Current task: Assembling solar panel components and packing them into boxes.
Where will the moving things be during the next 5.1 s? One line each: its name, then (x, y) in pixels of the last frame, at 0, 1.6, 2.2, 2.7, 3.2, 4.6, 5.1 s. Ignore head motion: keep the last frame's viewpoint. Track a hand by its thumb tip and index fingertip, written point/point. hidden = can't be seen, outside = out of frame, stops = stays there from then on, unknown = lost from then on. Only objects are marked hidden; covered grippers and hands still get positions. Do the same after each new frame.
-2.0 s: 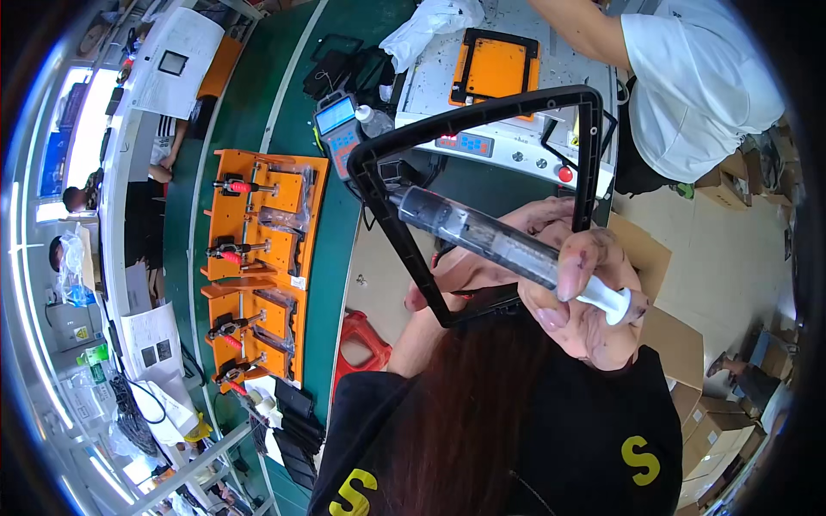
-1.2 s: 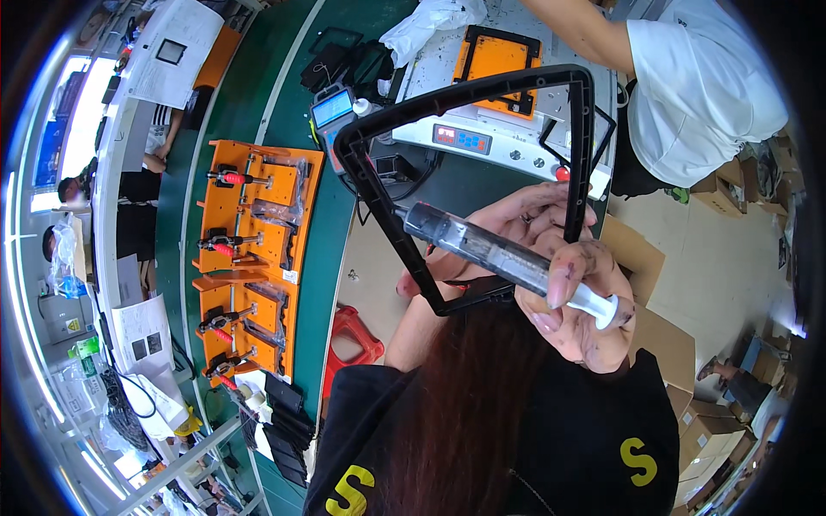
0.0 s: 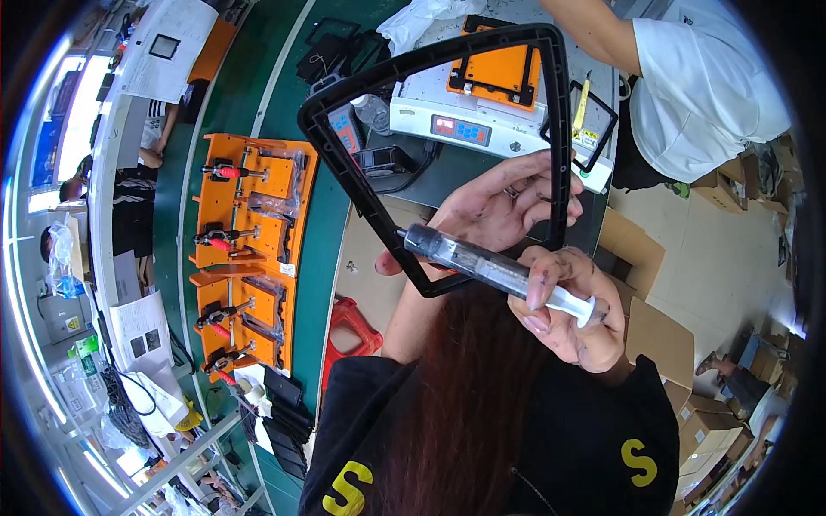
black rectangular plastic frame: (445, 155) (445, 134) (463, 140) (463, 144) (465, 144) (447, 140) (446, 144)
glue syringe: (493, 271) (675, 169) (528, 159) (511, 155) (522, 155) (583, 129) (584, 129)
left hand: (437, 204)/(556, 153) (350, 235)/(527, 114) (455, 211)/(556, 148) (526, 181)/(556, 151) (520, 202)/(560, 152) (474, 180)/(541, 143) (520, 174)/(547, 135)
right hand: (605, 309)/(511, 265) (768, 258)/(708, 196) (558, 335)/(526, 223) (557, 344)/(505, 220) (549, 337)/(516, 216) (594, 246)/(575, 175) (612, 247)/(579, 173)

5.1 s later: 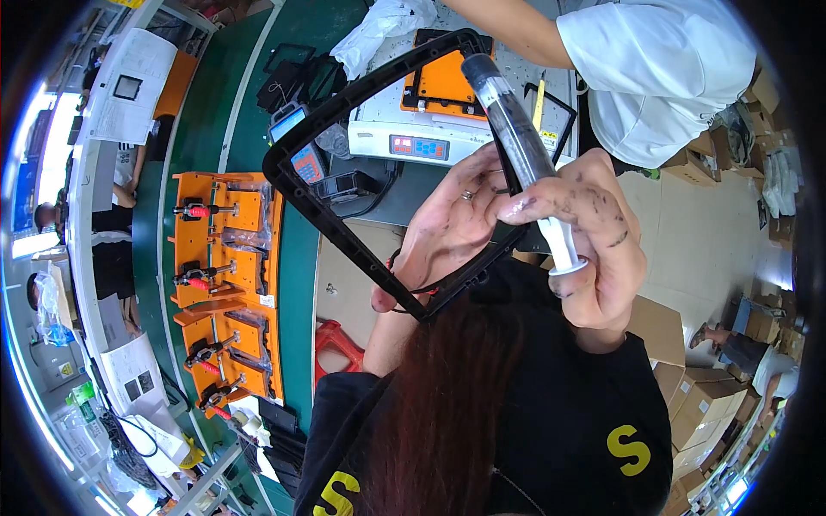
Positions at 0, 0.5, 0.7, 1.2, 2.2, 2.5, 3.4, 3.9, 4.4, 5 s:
black rectangular plastic frame: (398, 172) (390, 168) (384, 167) (372, 164) (370, 154) (377, 145) (353, 158) (345, 156) (353, 140) (362, 139)
glue syringe: (519, 155) (513, 169) (514, 177) (507, 198) (550, 155) (527, 137) (503, 160) (508, 174) (518, 172) (529, 153)
left hand: (473, 194)/(499, 148) (461, 181)/(492, 138) (453, 179)/(490, 140) (441, 165)/(471, 128) (326, 275)/(424, 110) (365, 255)/(444, 111) (423, 151)/(439, 104) (408, 146)/(429, 97) (371, 192)/(420, 93) (292, 240)/(421, 84)
right hand: (554, 273)/(520, 198) (550, 281)/(517, 213) (545, 284)/(515, 223) (525, 293)/(503, 242) (647, 186)/(580, 156) (616, 205)/(533, 150) (564, 280)/(519, 214) (566, 286)/(521, 224) (605, 242)/(540, 195) (589, 157)/(560, 136)

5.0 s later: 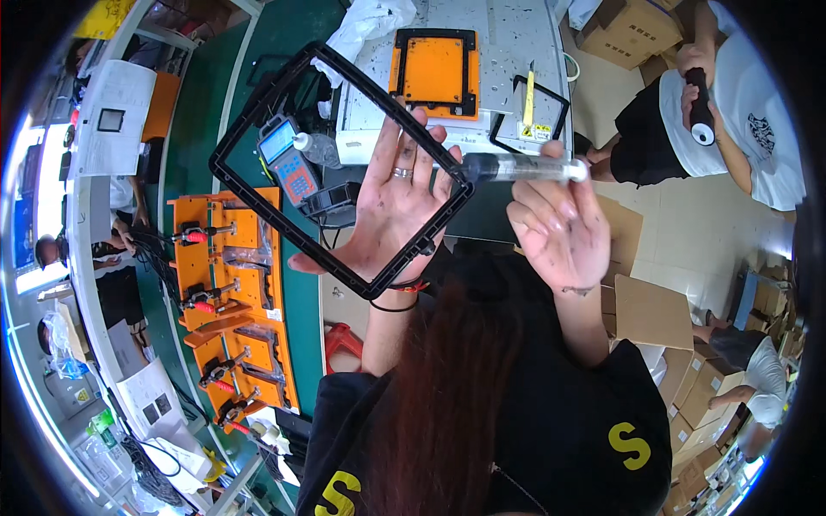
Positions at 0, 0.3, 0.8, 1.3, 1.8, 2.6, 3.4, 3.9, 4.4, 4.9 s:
black rectangular plastic frame: (342, 170) (348, 167) (207, 249) (300, 142) (296, 92) (313, 103) (295, 111) (347, 108) (355, 101) (360, 102)
glue syringe: (519, 168) (536, 141) (552, 133) (539, 128) (525, 118) stops
black solar panel sheet: hidden (533, 214) (533, 214) (533, 214) (533, 214) (539, 214) (425, 116) (357, 99) (361, 92) (362, 93)
left hand: (284, 281)/(399, 101) (277, 245)/(387, 114) (195, 294)/(203, 194) (241, 200)/(331, 100) (240, 128)/(334, 62) (241, 138)/(362, 88) (272, 181)/(371, 103) (303, 195)/(400, 96) (311, 193)/(411, 93) (326, 186)/(427, 84)
right hand: (584, 163)/(551, 145) (561, 167)/(553, 142) (576, 144)/(557, 128) (536, 150)/(536, 130) (529, 157)/(525, 139) (523, 240)/(560, 217) (429, 248)/(454, 149) (394, 249)/(423, 128) (399, 241)/(432, 123) (389, 224)/(419, 114)

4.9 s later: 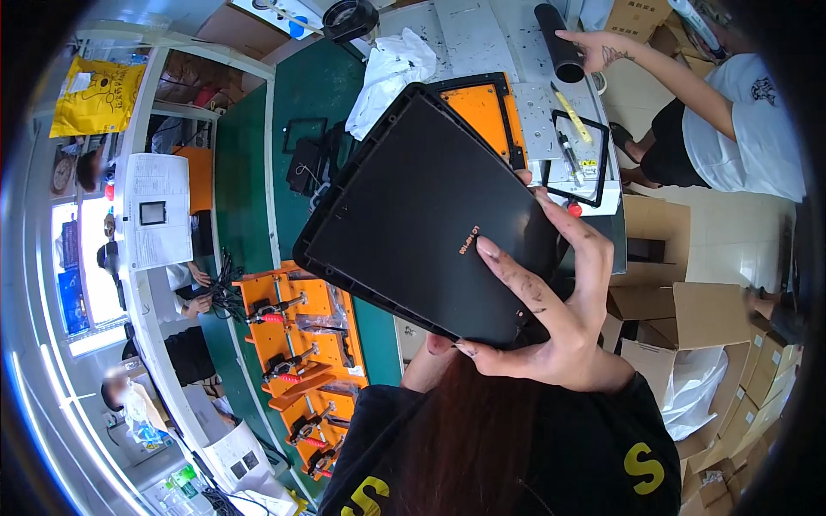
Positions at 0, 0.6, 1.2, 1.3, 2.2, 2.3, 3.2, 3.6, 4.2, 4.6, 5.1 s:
black rectangular plastic frame: (429, 222) (429, 230) (391, 294) (365, 317) (308, 465) (305, 463) (300, 394) (303, 389) (314, 396) (314, 397) (321, 398)
black solar panel sheet: (432, 222) (425, 232) (386, 297) (361, 321) (308, 464) (306, 462) (302, 391) (306, 386) (316, 394) stops
clear plastic film: hidden hidden hidden hidden hidden hidden (317, 427) (317, 427) (329, 423) (342, 421) (357, 452)
left hand: (415, 313)/(488, 187) (383, 314)/(450, 188) (360, 369)/(374, 273) (354, 389)/(354, 298) (325, 490)/(309, 432) (322, 486)/(313, 428) (260, 424)/(262, 415) (376, 422)/(375, 422) (374, 422)/(372, 420) (386, 420)/(379, 416) (391, 450)/(389, 447)
right hand: (477, 338)/(493, 245) (497, 321)/(487, 273) (391, 352)/(357, 309) (397, 395)/(368, 358) (350, 450)/(361, 454) (349, 445)/(360, 449) (349, 384)/(354, 387) (356, 379)/(361, 381) (361, 381)/(366, 383) (361, 382)/(369, 385) (366, 383)/(374, 384)

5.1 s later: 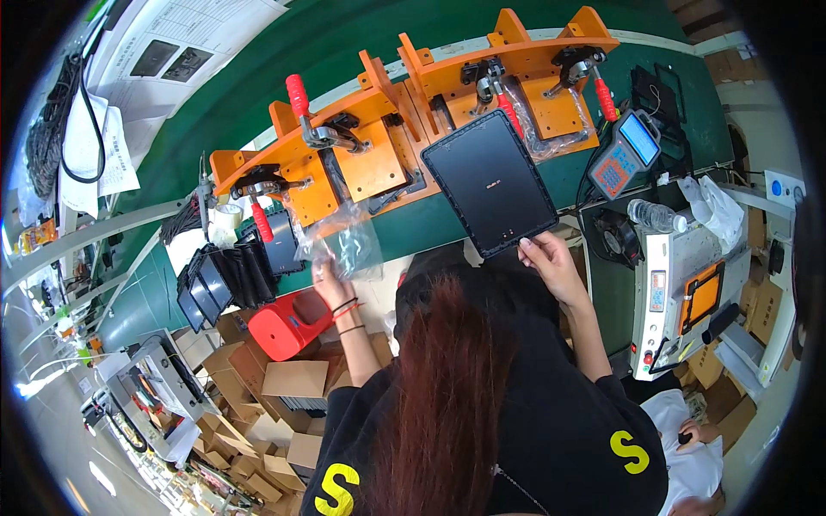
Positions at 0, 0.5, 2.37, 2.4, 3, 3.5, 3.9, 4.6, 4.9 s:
black rectangular plastic frame: (489, 183) (474, 198) (403, 191) (402, 191) (399, 160) (363, 172) (363, 172) hidden hidden
black solar panel sheet: (489, 183) (474, 198) (403, 191) (402, 191) (399, 160) (363, 172) (363, 172) hidden hidden
clear plastic film: (339, 243) (405, 256) (287, 348) (287, 344) (302, 321) (311, 295) (375, 256) (399, 185) (388, 156)
framed black solar panel: (377, 183) (384, 197) (255, 299) (255, 297) (282, 268) (278, 241) stops
left hand: (321, 255)/(318, 247) (398, 200)/(408, 207) (283, 331)/(285, 335) (280, 327)/(282, 331) (293, 301)/(294, 302) (291, 293)/(304, 287) (356, 258)/(358, 251) (381, 201)/(375, 187) (365, 196)/(364, 179)
right hand: (522, 242)/(515, 248) (515, 253)/(509, 254) (416, 198)/(411, 206) (414, 198)/(409, 206) (412, 187)/(409, 197) (389, 250)/(396, 244) (408, 227)/(410, 228) (398, 152)/(399, 128) (405, 188)/(399, 171)

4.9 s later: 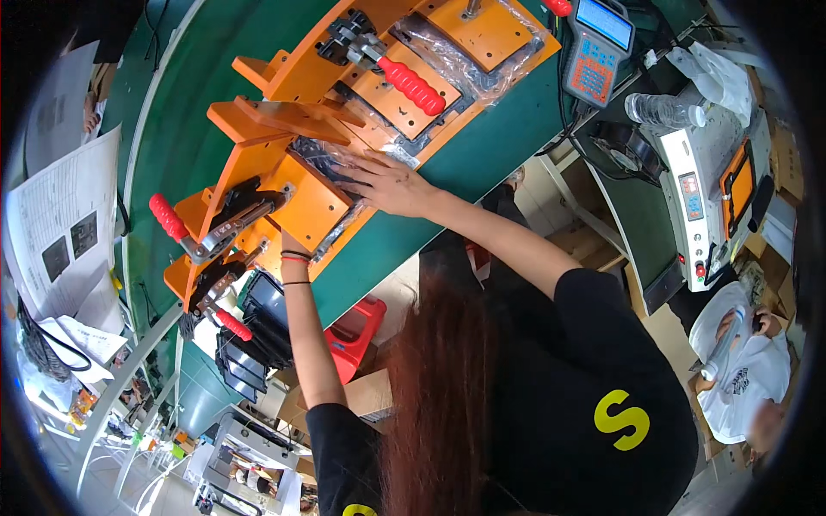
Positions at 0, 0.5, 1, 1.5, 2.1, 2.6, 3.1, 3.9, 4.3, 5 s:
red-handled toggle clamp: (172, 222) (172, 222) (235, 196) (284, 180) (314, 172) stops
clear plastic film: (328, 174) (326, 240) (326, 240) (326, 240) hidden hidden hidden hidden hidden hidden
framed black solar panel: (245, 375) (245, 375) (245, 375) (245, 375) (245, 375) (245, 375) (249, 366) (241, 401) (228, 403) (232, 392)
left hand: (333, 219)/(324, 201) (305, 247)/(290, 224) (351, 329)/(335, 316) (345, 316)/(326, 307) (353, 349)/(356, 339) (299, 384)/(302, 374) (256, 376)/(260, 373) (254, 383)/(255, 377) (253, 391)/(248, 383) (243, 392)/(242, 384)
right hand: (363, 199)/(347, 184) (215, 212)/(201, 162) (193, 281)/(140, 245) (270, 198)/(224, 168) (271, 301)/(243, 310) (289, 388)/(294, 380) (271, 362)/(279, 360) (266, 388)/(267, 384) (244, 395)/(235, 396) (244, 396)/(240, 395)

